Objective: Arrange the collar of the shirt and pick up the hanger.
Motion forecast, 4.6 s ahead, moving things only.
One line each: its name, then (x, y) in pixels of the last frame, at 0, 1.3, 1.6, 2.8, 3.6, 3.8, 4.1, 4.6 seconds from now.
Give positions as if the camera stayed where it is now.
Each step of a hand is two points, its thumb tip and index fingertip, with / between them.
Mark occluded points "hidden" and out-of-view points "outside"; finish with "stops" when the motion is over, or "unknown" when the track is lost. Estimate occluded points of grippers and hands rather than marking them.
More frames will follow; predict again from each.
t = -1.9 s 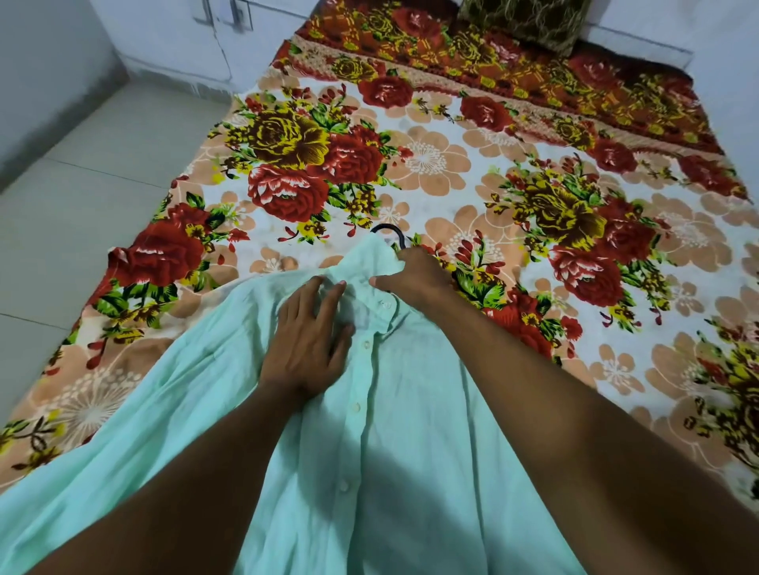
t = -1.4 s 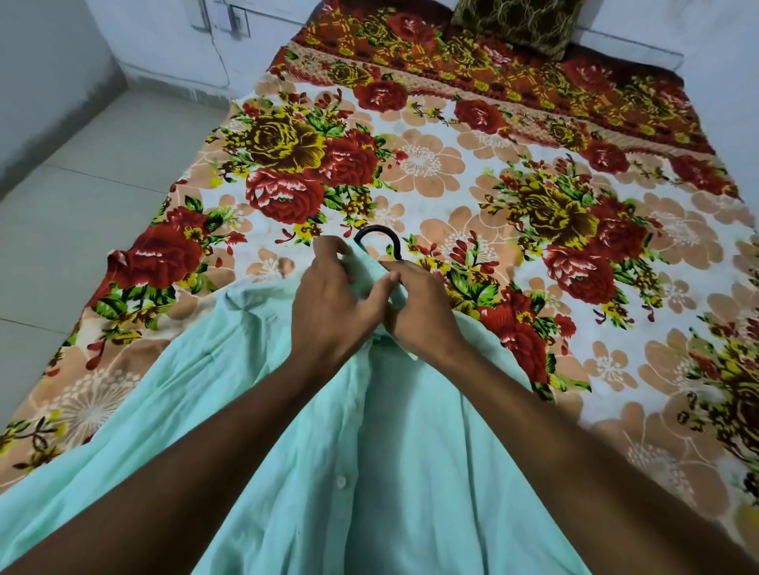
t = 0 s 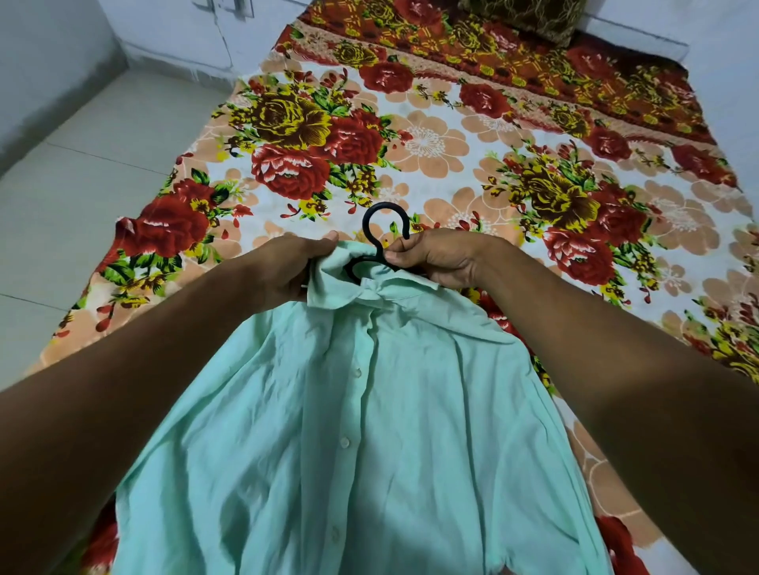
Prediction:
black plastic hanger: (374, 258) (383, 268) (382, 273) (380, 273) (377, 280) stops
left hand: (337, 242)/(344, 260) (383, 288)/(357, 266) (361, 274)/(352, 277) (357, 272)/(350, 276) (351, 279)/(352, 284) (359, 276)/(348, 282) (380, 269)/(355, 279) (343, 242)/(352, 251)
right hand: (386, 264)/(384, 264) (390, 251)/(383, 250) (411, 277)/(432, 292) (445, 271)/(438, 280) (410, 256)/(409, 264) (420, 263)/(416, 272) (399, 254)/(401, 272) (410, 267)/(408, 285)

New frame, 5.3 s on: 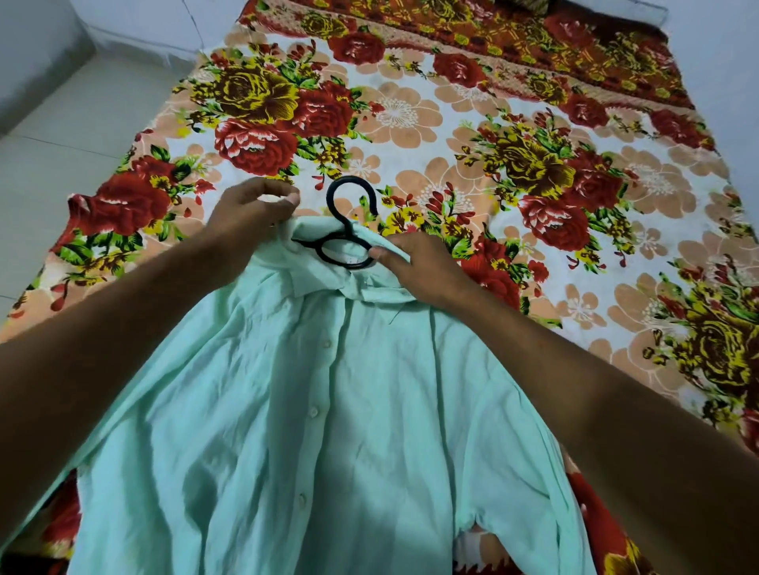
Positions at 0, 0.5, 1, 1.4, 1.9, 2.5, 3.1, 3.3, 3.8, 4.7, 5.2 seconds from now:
mint green shirt: (326, 405) (327, 410) (322, 415) (321, 408) (320, 406) (310, 396) hidden hidden hidden hidden hidden
black plastic hanger: (346, 243) (346, 245) (344, 250) (360, 233) (353, 222) (354, 140) hidden hidden hidden hidden hidden
left hand: (299, 198)/(301, 202) (337, 241)/(323, 205) (321, 278)/(298, 256) (266, 238)/(260, 226) (233, 236)/(223, 231) (262, 161)/(216, 159) unknown
right hand: (374, 247)/(384, 267) (374, 250)/(384, 267) (354, 262)/(366, 236) (374, 228)/(391, 245) (366, 213)/(369, 213) (390, 133)/(389, 144) unknown

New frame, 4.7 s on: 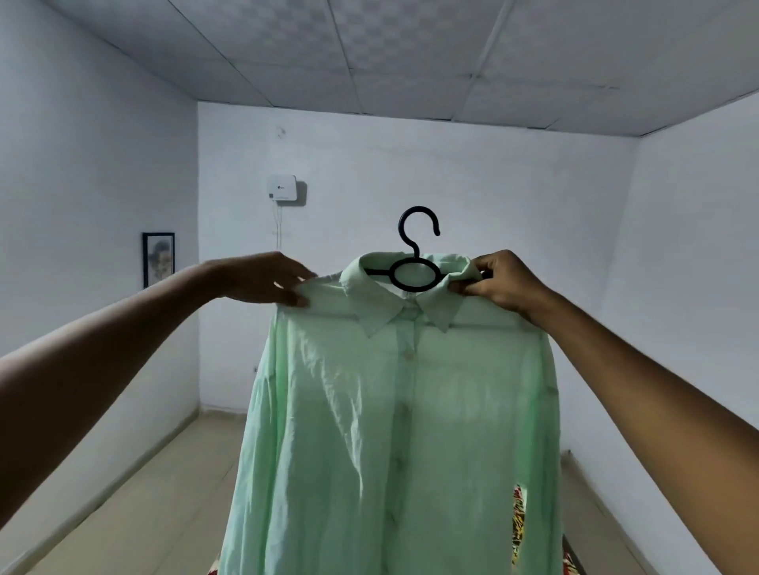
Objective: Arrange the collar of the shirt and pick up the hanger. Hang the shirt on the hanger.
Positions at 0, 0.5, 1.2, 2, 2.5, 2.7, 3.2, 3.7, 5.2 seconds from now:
mint green shirt: (403, 427) (372, 413) (371, 405) (396, 393) (361, 397) (303, 439) hidden hidden hidden
black plastic hanger: (415, 272) (377, 252) (389, 254) (411, 248) (362, 254) (286, 255) hidden hidden hidden
left hand: (306, 306)/(317, 287) (341, 262)/(330, 267) (354, 261)/(339, 266) (374, 254)/(358, 257) (275, 259)/(274, 256) (167, 270)/(166, 268) unknown
right hand: (450, 289)/(451, 278) (478, 290)/(482, 285) (477, 292)/(473, 286) (468, 268)/(468, 271) (408, 273)/(403, 269) (343, 274)/(339, 268) unknown

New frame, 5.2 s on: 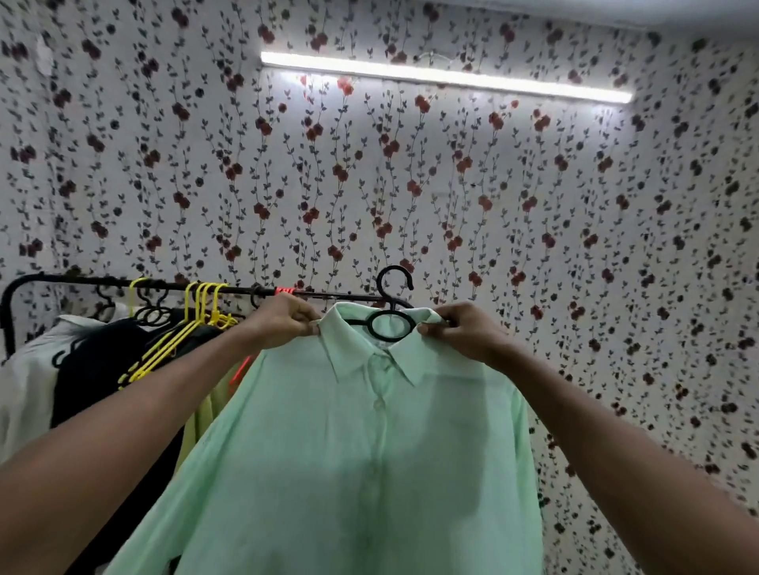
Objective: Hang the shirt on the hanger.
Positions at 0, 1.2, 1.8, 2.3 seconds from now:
mint green shirt: (374, 456) (373, 395) (374, 385) (376, 396)
black plastic hanger: (390, 322) (363, 318) stops
left hand: (318, 334)/(321, 330) (335, 313)/(347, 285) (330, 311)/(346, 283) (329, 322)/(345, 285)
right hand: (420, 329)/(423, 331) (379, 320)/(379, 322) stops

